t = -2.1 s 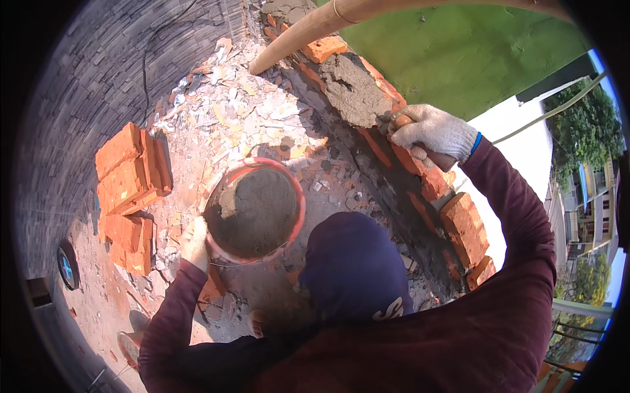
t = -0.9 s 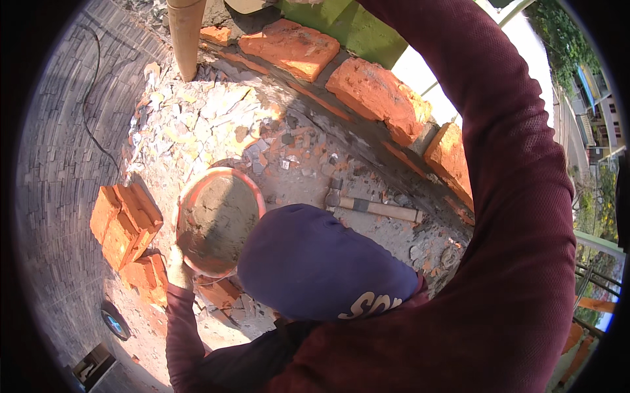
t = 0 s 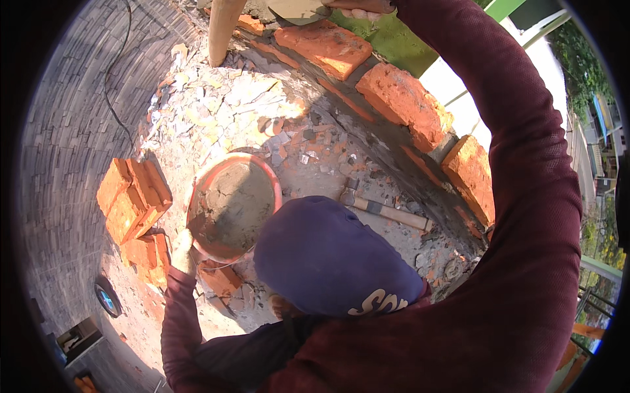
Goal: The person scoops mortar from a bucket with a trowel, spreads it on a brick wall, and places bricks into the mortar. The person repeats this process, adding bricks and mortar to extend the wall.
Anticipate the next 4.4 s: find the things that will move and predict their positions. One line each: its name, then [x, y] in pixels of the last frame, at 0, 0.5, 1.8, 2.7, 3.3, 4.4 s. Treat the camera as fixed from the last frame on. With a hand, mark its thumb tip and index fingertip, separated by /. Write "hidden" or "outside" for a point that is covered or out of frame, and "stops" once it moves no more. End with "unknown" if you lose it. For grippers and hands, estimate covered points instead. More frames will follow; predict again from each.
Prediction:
steel trowel with wooden handle: [310, 9] [322, 25] [303, 178] [307, 158] outside outside
red plastic mortar bucket: [233, 208] [236, 209] [248, 204] [228, 207] stops
left hand: [188, 232]/[198, 222] [191, 231]/[195, 230] [210, 194]/[219, 194] [178, 220]/[179, 218] [133, 190]/[119, 194] [131, 198]/[117, 200]
right hand: [329, 5]/[336, 3] [347, 26]/[362, 33] [339, 174]/[335, 168] [339, 173]/[336, 165] outside outside

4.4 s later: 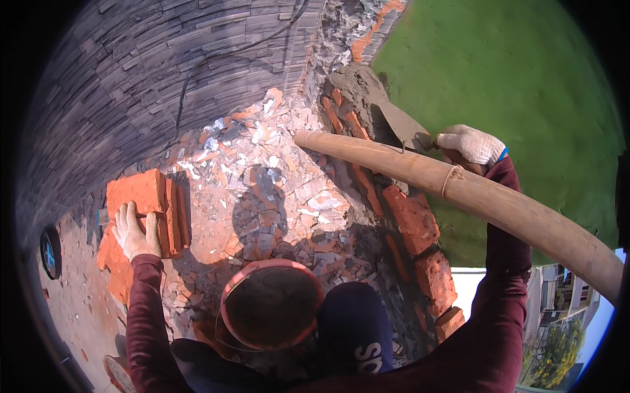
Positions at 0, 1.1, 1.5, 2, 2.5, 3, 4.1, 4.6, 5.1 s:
steel trowel with wooden handle: [413, 136] [410, 128] [411, 125] [409, 142] [394, 258] [317, 290] stops
orange clay brick: [128, 236] [128, 236] [128, 236] [128, 236] [128, 236] [128, 236] [142, 308] [169, 172] [386, 76]
left hand: [149, 215]/[129, 202] [146, 214]/[128, 202] [147, 215]/[129, 203] [150, 211]/[132, 199] [128, 187]/[125, 171] [127, 323]/[114, 311] [133, 307]/[135, 282] [112, 207]/[115, 183] [147, 204]/[121, 200]
right hand: [437, 139]/[438, 147] [432, 150]/[433, 143] [434, 132]/[440, 145] [441, 150]/[442, 155] [443, 292]/[432, 269] [288, 275]/[281, 264] [148, 313]/[133, 259] [157, 203]/[164, 96] [373, 80]/[385, 47]

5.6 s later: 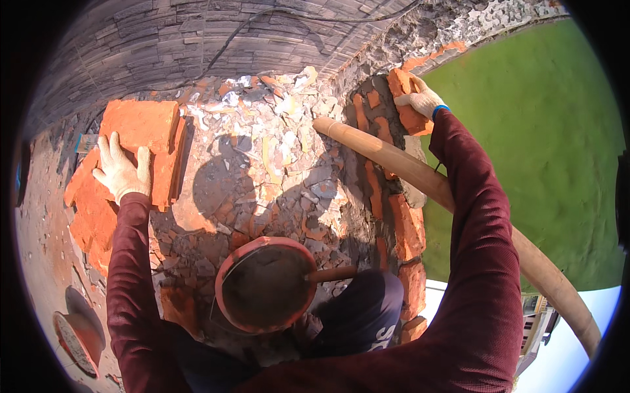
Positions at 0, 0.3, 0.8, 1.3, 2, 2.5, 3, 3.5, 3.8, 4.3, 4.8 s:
steel trowel with wooden handle: [313, 277] [313, 277] [313, 277] [313, 277] [313, 277] [313, 277] [313, 277] [311, 275] [308, 276] [410, 117] [412, 104]
left hand: [140, 147]/[113, 132] [137, 145]/[111, 130] [134, 148]/[110, 133] [132, 146]/[108, 132] [134, 146]/[110, 131] [138, 145]/[112, 130] [139, 144]/[113, 128] [154, 142]/[124, 128] [158, 141]/[127, 126] [149, 143]/[116, 129] [156, 145]/[122, 127]
right hand: [398, 103]/[414, 79] [395, 102]/[413, 80] [393, 107]/[411, 84] [400, 99]/[405, 90] [396, 103]/[407, 82] [399, 96]/[408, 82] [399, 99]/[409, 84] [323, 291]/[319, 275] [330, 287]/[329, 280] [442, 150]/[449, 138] [432, 99]/[435, 95]

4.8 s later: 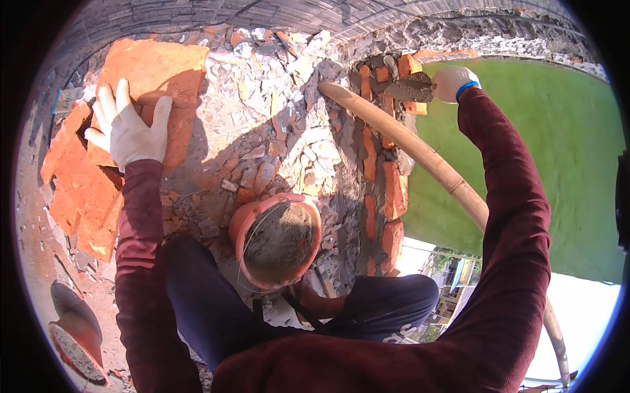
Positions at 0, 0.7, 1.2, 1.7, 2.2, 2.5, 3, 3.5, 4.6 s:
steel trowel with wooden handle: [418, 88] [420, 66] [409, 64] [439, 70] [419, 91] [445, 136] [372, 245] [289, 220] [299, 237]
red plastic mortar bucket: [279, 242] [279, 242] [279, 242] [279, 242] [279, 242] [279, 242] [279, 242] [279, 242] [304, 251]
left hand: [165, 96]/[124, 76] [164, 97]/[123, 78] [164, 101]/[123, 82] [156, 100]/[116, 81] [155, 95]/[116, 77] [163, 92]/[126, 75] [168, 84]/[130, 64] [217, 196]/[200, 172] [303, 230]/[300, 212]
right hand: [438, 90]/[440, 86] [434, 69]/[442, 70] [424, 60]/[432, 60] [454, 76]/[461, 77] [437, 94]/[441, 95] [462, 142]/[466, 141] [395, 282]/[397, 269] [325, 241]/[322, 229] [315, 262]/[311, 254]

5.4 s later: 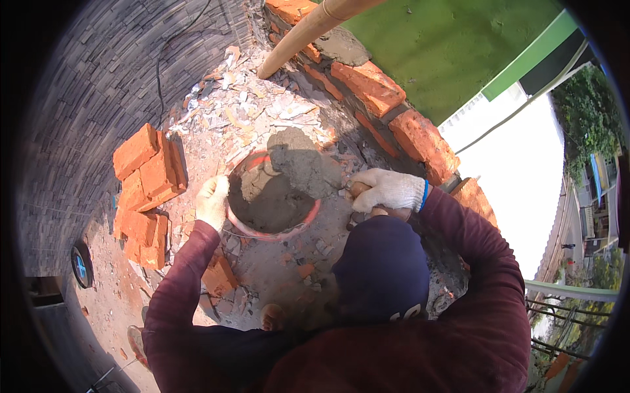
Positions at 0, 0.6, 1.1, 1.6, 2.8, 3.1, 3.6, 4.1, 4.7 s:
steel trowel with wooden handle: [327, 179] [381, 32] [395, 79] [391, 72] [315, 204] [295, 221] [308, 195] [405, 71] [407, 87]
left hand: [221, 179]/[227, 177] [214, 184]/[220, 183] [217, 182]/[221, 178] [230, 173]/[234, 169] [260, 177]/[262, 168] [254, 185]/[254, 183] [224, 177]/[224, 172] [228, 171]/[233, 168] [225, 170]/[232, 168]
right hand: [358, 206]/[362, 206] [387, 65]/[396, 60] [407, 77]/[422, 96] [409, 76]/[418, 84] [346, 213]/[342, 208] [325, 233]/[324, 227] [341, 219]/[339, 213] [423, 109]/[429, 102] [432, 91]/[436, 106]

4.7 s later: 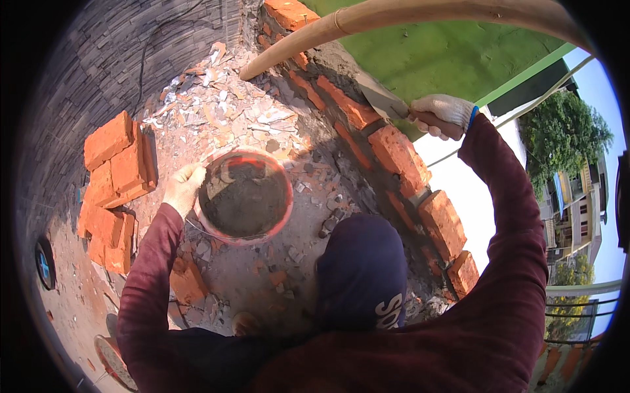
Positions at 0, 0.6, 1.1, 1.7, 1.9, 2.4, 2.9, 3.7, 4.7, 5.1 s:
steel trowel with wooden handle: [392, 104] [387, 105] [365, 110] [340, 129] [338, 172] [269, 202] [290, 220] [292, 197] [336, 48] [340, 50]
red plastic mortar bucket: [244, 196] [240, 197] [222, 205] [224, 206] [243, 198] [255, 206] [264, 217] [237, 201] [210, 207] [210, 207]
left hand: [201, 170]/[207, 169] [198, 168]/[203, 165] [174, 182]/[179, 176] [175, 184]/[178, 178] [205, 163]/[210, 158] [235, 173]/[233, 168] [258, 189]/[258, 175] [190, 175]/[192, 169] [123, 199]/[125, 196] [139, 193]/[141, 188]
right hand: [415, 111]/[416, 124] [413, 103]/[414, 119] [368, 156]/[373, 152] [332, 166]/[332, 160] [353, 213]/[356, 203] [299, 223]/[292, 213] [318, 237]/[317, 231] [323, 226]/[315, 228] [362, 82]/[364, 85] [365, 93]/[366, 97]

